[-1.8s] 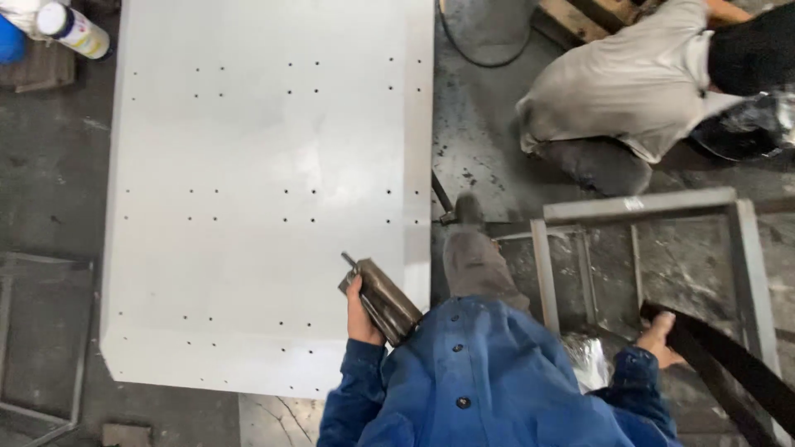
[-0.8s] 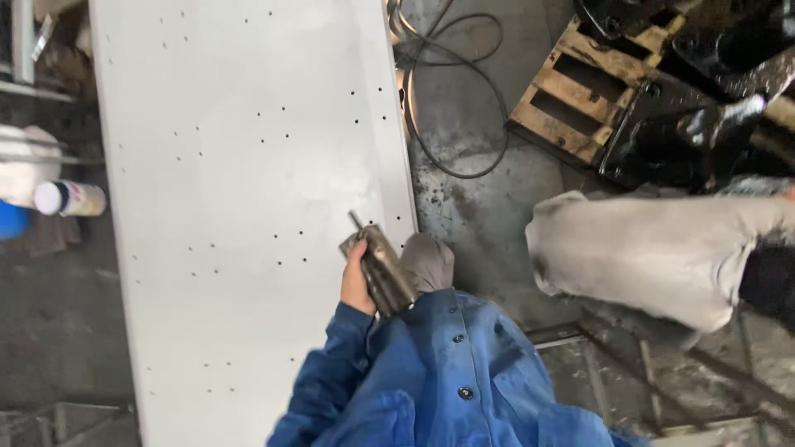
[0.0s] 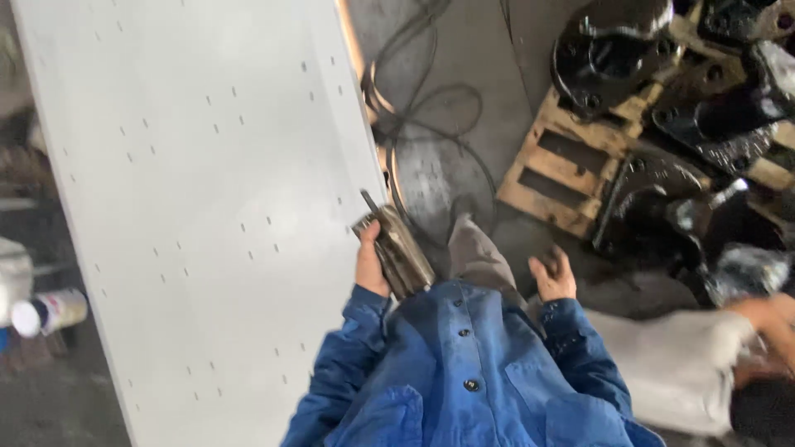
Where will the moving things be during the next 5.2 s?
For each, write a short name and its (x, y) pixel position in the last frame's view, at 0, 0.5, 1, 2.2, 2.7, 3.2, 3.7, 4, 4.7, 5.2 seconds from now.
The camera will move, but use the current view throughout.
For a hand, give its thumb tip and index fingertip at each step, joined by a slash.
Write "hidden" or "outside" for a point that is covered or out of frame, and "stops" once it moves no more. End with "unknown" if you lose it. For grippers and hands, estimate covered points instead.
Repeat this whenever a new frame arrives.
plastic pouch of metal drill bits: (399, 252) (393, 192) (450, 164) (531, 271) (529, 259) (509, 231) (500, 227) stops
left hand: (374, 229)/(389, 231) (380, 160)/(395, 168) (468, 126)/(476, 140) (523, 264)/(550, 270) (513, 252)/(552, 258) (500, 226)/(534, 232) (494, 220)/(527, 230) stops
right hand: (534, 269)/(551, 255) (541, 245)/(552, 243) (537, 302)/(541, 309) (482, 269)/(508, 297) (486, 261)/(509, 287) (482, 256)/(496, 265) (489, 249)/(502, 258) stops

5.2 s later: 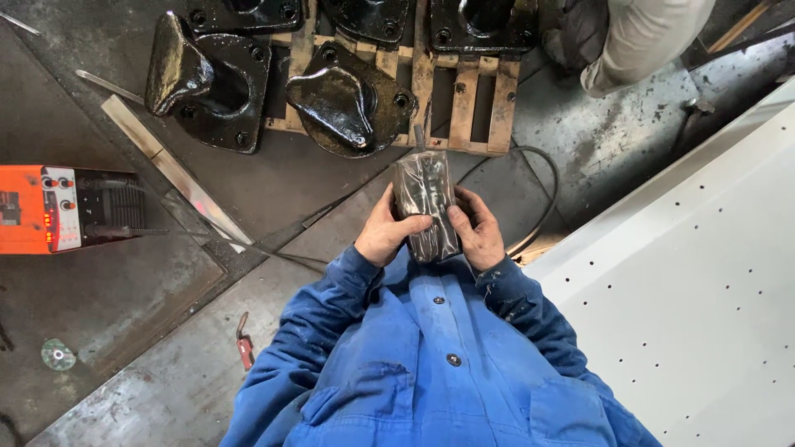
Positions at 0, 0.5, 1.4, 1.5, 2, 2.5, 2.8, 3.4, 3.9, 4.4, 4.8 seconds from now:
plastic pouch of metal drill bits: (426, 205) (427, 196) (426, 196) (427, 196) (429, 195) (427, 195) (421, 197) (411, 187) (407, 187) (411, 183) (412, 181)
left hand: (428, 220)/(419, 179) (430, 213)/(420, 169) (429, 211)/(417, 167) (429, 211)/(418, 167) (431, 206)/(422, 168) (429, 204)/(420, 168) (429, 199)/(418, 170) (405, 194)/(403, 163) (396, 191)/(396, 164) (401, 188)/(399, 162) (407, 187)/(401, 158)
right hand: (453, 209)/(453, 188) (455, 210)/(457, 188) (457, 210)/(457, 189) (459, 211)/(458, 189) (464, 212)/(460, 192) (463, 211)/(458, 191) (459, 214)/(452, 193) (504, 185)/(553, 141) (490, 203)/(500, 171) (489, 209)/(493, 183) (510, 205)/(525, 173)

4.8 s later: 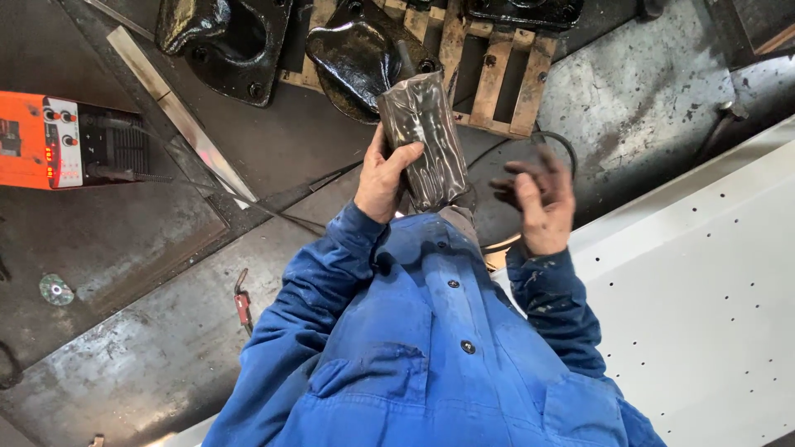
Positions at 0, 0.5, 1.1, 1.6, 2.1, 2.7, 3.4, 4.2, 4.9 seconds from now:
plastic pouch of metal drill bits: (422, 142) (420, 142) (420, 145) (423, 146) (418, 152) (424, 149) (428, 153) (431, 146) (444, 151)
left hand: (417, 148)/(412, 115) (412, 150)/(409, 116) (432, 157)/(413, 115) (436, 161)/(416, 117) (427, 154)/(413, 118) (435, 154)/(422, 117) (438, 157)/(424, 117) (439, 148)/(424, 113) (454, 136)/(447, 110)
right hand: (526, 178)/(546, 145) (649, 146)/(734, 128) (510, 186)/(540, 153) (489, 188)/(510, 155) (486, 189)/(504, 157) (481, 190)/(494, 160) stops

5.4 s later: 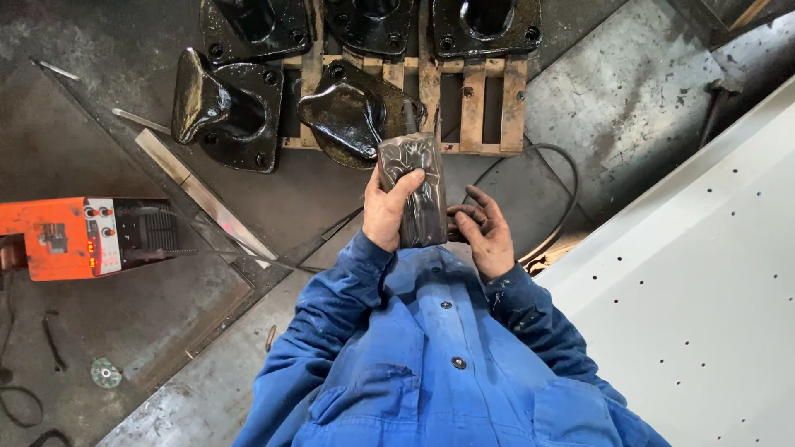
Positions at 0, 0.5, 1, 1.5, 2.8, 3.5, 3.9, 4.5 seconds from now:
plastic pouch of metal drill bits: (414, 190) (423, 190) (425, 195) stops
left hand: (417, 174)/(409, 152) (430, 173)/(422, 152) (433, 179)/(425, 160) (438, 171)/(430, 153) stops
right hand: (463, 215)/(469, 187) (463, 174)/(460, 145) (452, 176)/(450, 159) (454, 169)/(450, 155) (457, 175)/(452, 160) stops

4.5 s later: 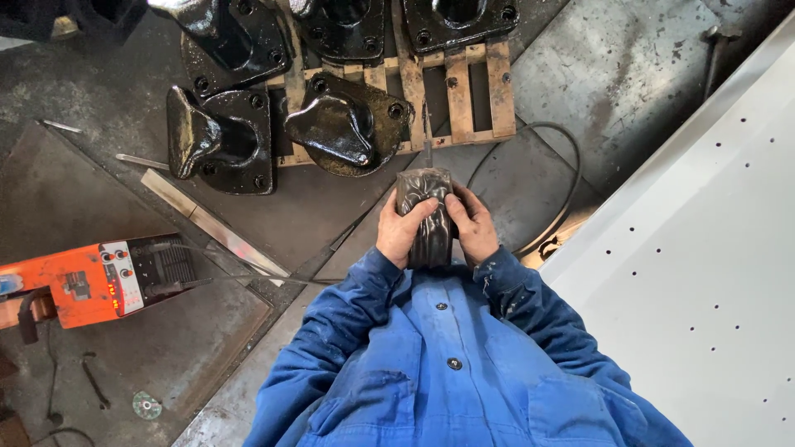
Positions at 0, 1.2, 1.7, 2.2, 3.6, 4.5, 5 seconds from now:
left hand: (432, 203)/(423, 183) (433, 204)/(424, 186) (433, 205)/(425, 187) (432, 205)/(424, 187) (430, 195)/(427, 181) (420, 186)/(424, 181) (422, 183)/(428, 180)

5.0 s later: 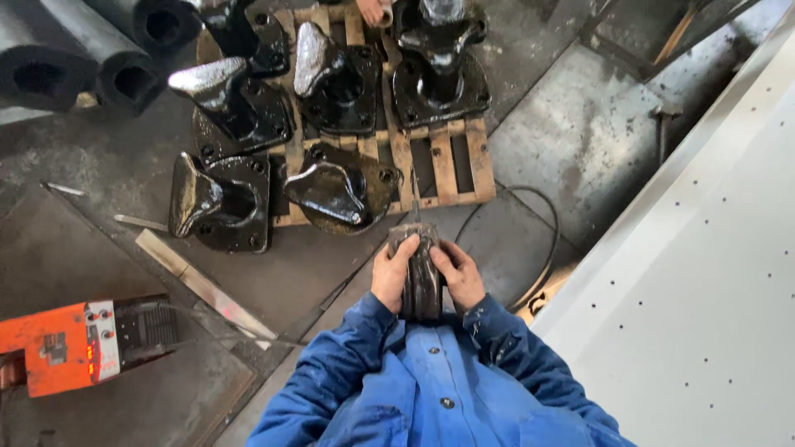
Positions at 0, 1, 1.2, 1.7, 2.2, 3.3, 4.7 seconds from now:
plastic pouch of metal drill bits: (416, 272) (418, 274) (419, 270) (419, 273) (422, 274) (453, 267) (454, 273)
left hand: (412, 239)/(417, 236) (414, 240)/(419, 238) (415, 240)/(419, 237) (415, 241)/(419, 237) (418, 242)/(420, 236) (444, 234)/(445, 230) (446, 242)/(448, 236)
right hand: (435, 253)/(433, 243) (436, 254)/(434, 245) (437, 251)/(435, 242) (436, 254)/(434, 244) (438, 254)/(433, 246) (463, 244)/(453, 236) (471, 250)/(466, 242)

